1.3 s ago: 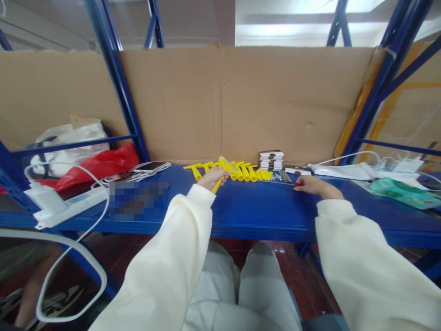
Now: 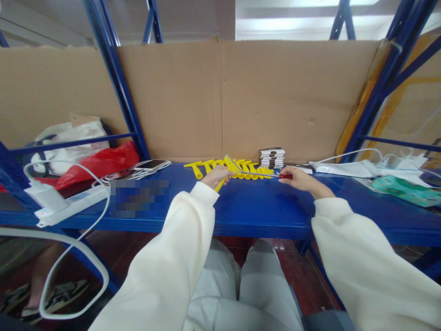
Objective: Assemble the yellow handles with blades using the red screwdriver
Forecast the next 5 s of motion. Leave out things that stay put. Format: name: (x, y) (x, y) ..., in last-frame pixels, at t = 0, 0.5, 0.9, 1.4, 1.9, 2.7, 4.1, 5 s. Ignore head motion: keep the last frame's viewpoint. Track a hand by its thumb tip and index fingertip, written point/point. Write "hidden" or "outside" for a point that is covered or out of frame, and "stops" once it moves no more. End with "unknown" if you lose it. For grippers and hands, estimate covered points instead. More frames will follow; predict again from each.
red-handled screwdriver: (269, 176) (268, 175) (268, 176) (267, 179) (262, 178) stops
right hand: (277, 180)/(282, 178) (277, 180)/(282, 178) (276, 181)/(282, 180) (272, 183)/(281, 188) (264, 187)/(273, 180) (266, 183)/(274, 184) stops

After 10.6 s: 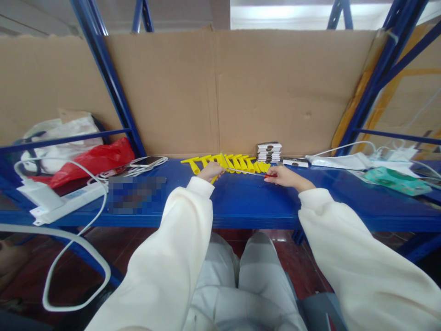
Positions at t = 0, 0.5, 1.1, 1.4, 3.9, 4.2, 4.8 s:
yellow T-shaped scraper handle with blade: hidden (218, 169) (218, 169) (218, 169) (233, 174) stops
red-handled screwdriver: (257, 174) (262, 177) (267, 176) (268, 175) (279, 175) stops
right hand: (262, 179)/(269, 180) (269, 179)/(272, 179) (278, 176)/(274, 176) (274, 175)/(273, 174) (266, 172)/(268, 169) (267, 173)/(268, 170) unknown

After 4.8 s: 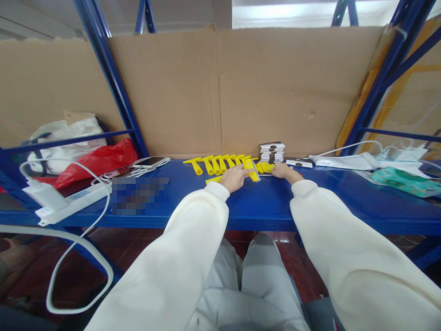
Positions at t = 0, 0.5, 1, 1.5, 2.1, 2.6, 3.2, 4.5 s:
small yellow blade cover plate: hidden (268, 165) (256, 169) (253, 169) (252, 169) (251, 166) (250, 163) hidden
left hand: (246, 174)/(251, 170) (245, 175)/(251, 171) (244, 174)/(250, 170) (243, 173)/(249, 168) (243, 173)/(247, 169) (242, 172)/(248, 167) (240, 175)/(251, 165) (249, 174)/(249, 156)

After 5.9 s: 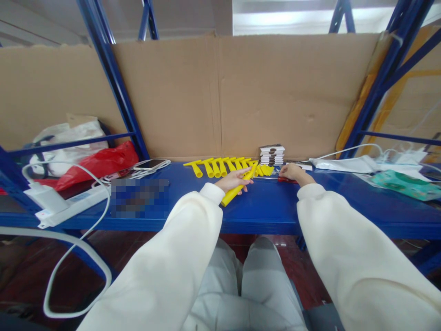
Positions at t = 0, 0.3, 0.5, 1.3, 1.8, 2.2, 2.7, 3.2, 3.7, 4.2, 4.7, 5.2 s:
yellow T-shaped scraper handle with blade: (240, 185) (240, 185) (239, 185) (238, 185) (238, 183) (238, 183) (237, 183) (238, 184) (237, 183) (233, 177) (230, 176) (229, 179)
left hand: (252, 183)/(252, 166) (250, 183)/(251, 167) (250, 181)/(249, 165) (249, 181)/(249, 166) (247, 177)/(246, 163) (250, 177)/(248, 164) (249, 178)/(250, 165) (251, 179)/(252, 165) (250, 178)/(252, 163) (243, 168)/(240, 154) (238, 168)/(235, 156) (236, 171)/(234, 159)

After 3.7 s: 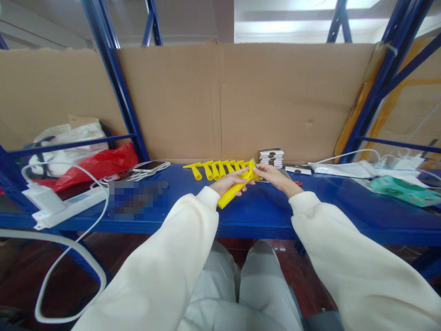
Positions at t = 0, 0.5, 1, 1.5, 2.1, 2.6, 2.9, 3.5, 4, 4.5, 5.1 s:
yellow T-shaped scraper handle with blade: (236, 187) (232, 180) (229, 180) (228, 182) (227, 183) (227, 184) (228, 185) stops
red-handled screwdriver: (269, 182) (269, 182) (273, 185) (271, 182) (270, 177) (269, 174) stops
left hand: (249, 181)/(251, 167) (242, 172)/(239, 158) (237, 172)/(234, 159) (236, 174)/(233, 162) (235, 174)/(229, 163) (234, 177)/(229, 166) stops
right hand: (249, 169)/(250, 171) (259, 175)/(259, 171) (280, 187)/(281, 187) (279, 187)/(279, 183) (281, 182)/(281, 177) (279, 178)/(279, 174) (276, 177)/(279, 173) (276, 177)/(279, 174) (277, 177)/(278, 173) (277, 177)/(278, 173) (276, 179)/(276, 179)

